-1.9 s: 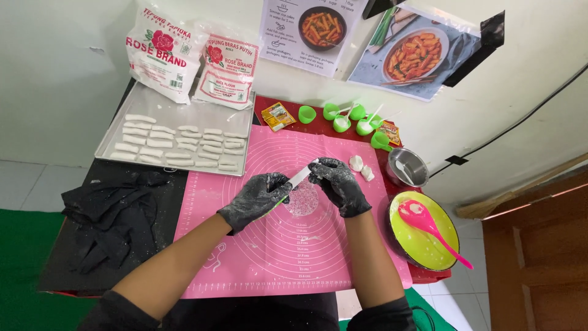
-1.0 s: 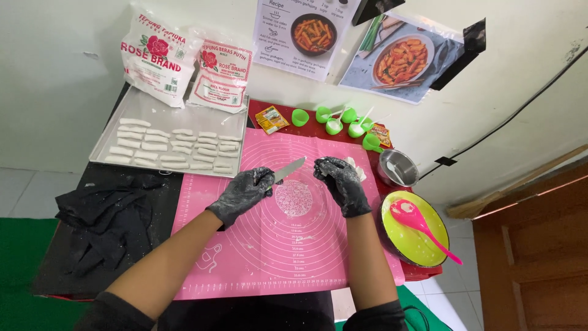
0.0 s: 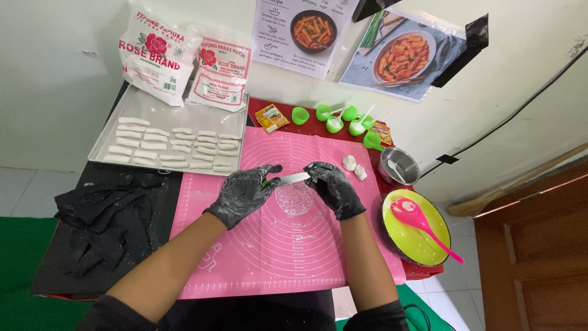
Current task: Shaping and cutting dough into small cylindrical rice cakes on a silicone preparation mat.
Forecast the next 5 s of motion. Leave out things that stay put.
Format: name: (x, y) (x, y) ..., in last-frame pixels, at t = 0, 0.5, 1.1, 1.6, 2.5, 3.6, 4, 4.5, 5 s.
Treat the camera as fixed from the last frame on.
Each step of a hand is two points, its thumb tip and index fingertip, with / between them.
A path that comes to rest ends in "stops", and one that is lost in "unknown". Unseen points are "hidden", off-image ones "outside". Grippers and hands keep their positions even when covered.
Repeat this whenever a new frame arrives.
knife with green handle: (280, 181) (286, 180) (276, 171) (275, 174) (277, 169) (267, 162) (268, 164) (269, 166) (269, 170)
small white dough lump: hidden hidden (314, 162) (345, 186) stops
small white dough scrap: hidden hidden hidden hidden hidden (293, 190) (288, 191) (286, 187) (276, 216)
left hand: (277, 181)/(280, 171) (281, 186)/(291, 172) (276, 179)/(279, 169) (277, 185)/(278, 173) (275, 180)/(274, 168) (266, 170)/(265, 162) (265, 175)/(266, 165) stops
right hand: (315, 171)/(313, 166) (325, 169)/(321, 164) (314, 167)/(314, 162) (305, 166)/(302, 158) (294, 171)/(290, 162) (299, 190)/(291, 184) (290, 195)/(284, 183) (284, 189)/(283, 185) (275, 216)/(273, 213)

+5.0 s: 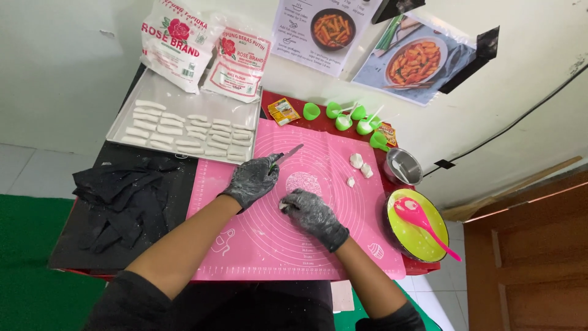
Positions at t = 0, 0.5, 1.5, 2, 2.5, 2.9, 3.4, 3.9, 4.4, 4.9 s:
knife with green handle: (279, 161) (279, 158) (285, 164) (288, 168) (288, 169) (288, 169) (325, 192) (359, 210) (358, 222) (358, 222)
small white dough lump: (351, 182) (351, 182) (351, 182) (351, 182) (351, 182) (351, 182) (351, 182) (351, 182) (342, 178) (302, 159)
small white dough scrap: (283, 206) (302, 188) (305, 219) (303, 220) (314, 226) (317, 223) (376, 205) hidden hidden hidden
left hand: (277, 169)/(277, 158) (278, 168)/(279, 156) (281, 173)/(281, 168) (281, 178)/(276, 181) (283, 179)/(277, 181) (285, 178)/(279, 177) (320, 202)/(323, 193) (355, 218)/(355, 209) (310, 174)/(312, 157) (291, 143)/(301, 148)
right hand: (283, 206)/(280, 203) (303, 193)/(299, 186) (308, 218)/(300, 213) (305, 222)/(301, 218) (308, 236)/(309, 222) (320, 228)/(313, 221) (382, 204)/(375, 199) (354, 175)/(355, 170) (343, 180)/(343, 179) (307, 157)/(307, 140)

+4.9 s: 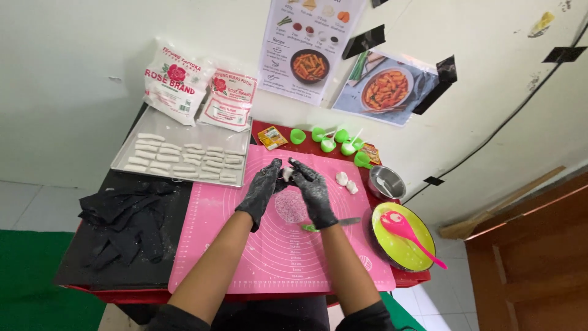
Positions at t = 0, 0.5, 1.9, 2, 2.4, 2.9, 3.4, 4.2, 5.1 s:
small white dough lump: (287, 174) (274, 174) (267, 172) (268, 172) (280, 177) (274, 171) (273, 175) (293, 177) (293, 176)
left hand: (278, 161)/(288, 167) (274, 166)/(277, 168) (263, 157)/(269, 167) (265, 156)/(274, 167) (279, 168)/(288, 164) (282, 168)/(284, 161) (269, 161)/(288, 157) (300, 175)/(297, 169) (289, 191)/(292, 163)
right hand: (293, 173)/(292, 159) (282, 188)/(279, 170) (295, 179)/(293, 164) (297, 179)/(293, 164) (299, 180)/(300, 161) (295, 181)/(301, 160) (307, 179)/(317, 157) (301, 179)/(294, 172) (294, 180)/(292, 175)

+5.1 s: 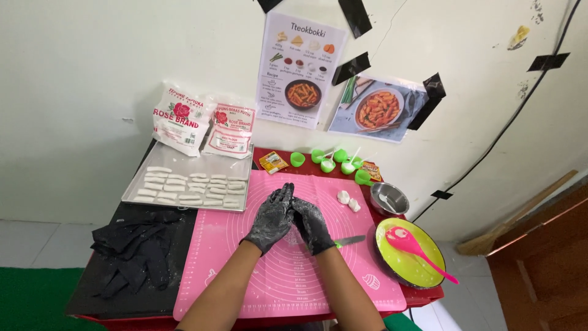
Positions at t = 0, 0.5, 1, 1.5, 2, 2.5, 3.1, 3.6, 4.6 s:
left hand: (291, 213)/(292, 185) (296, 203)/(295, 188) (293, 200)/(294, 184) (288, 192)/(293, 189) (291, 195)/(289, 196) (288, 199)/(289, 200) (293, 204)/(295, 200) (290, 195)/(289, 191) (294, 199)/(297, 197)
right hand: (296, 202)/(294, 197) (296, 197)/(293, 194) (298, 198)/(295, 192) (295, 195)/(295, 192) (292, 201)/(292, 188) (285, 205)/(289, 189) (286, 206)/(290, 193) (290, 199)/(293, 183) (298, 195)/(283, 191)

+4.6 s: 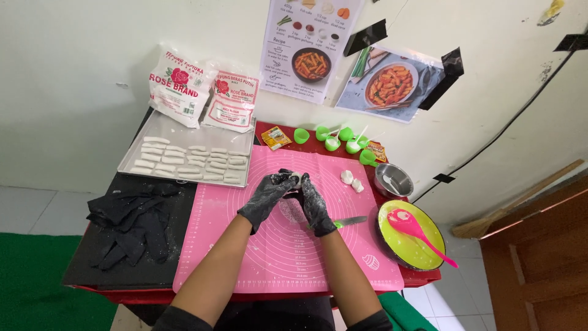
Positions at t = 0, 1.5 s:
left hand: (298, 178)/(300, 176) (282, 166)/(289, 169)

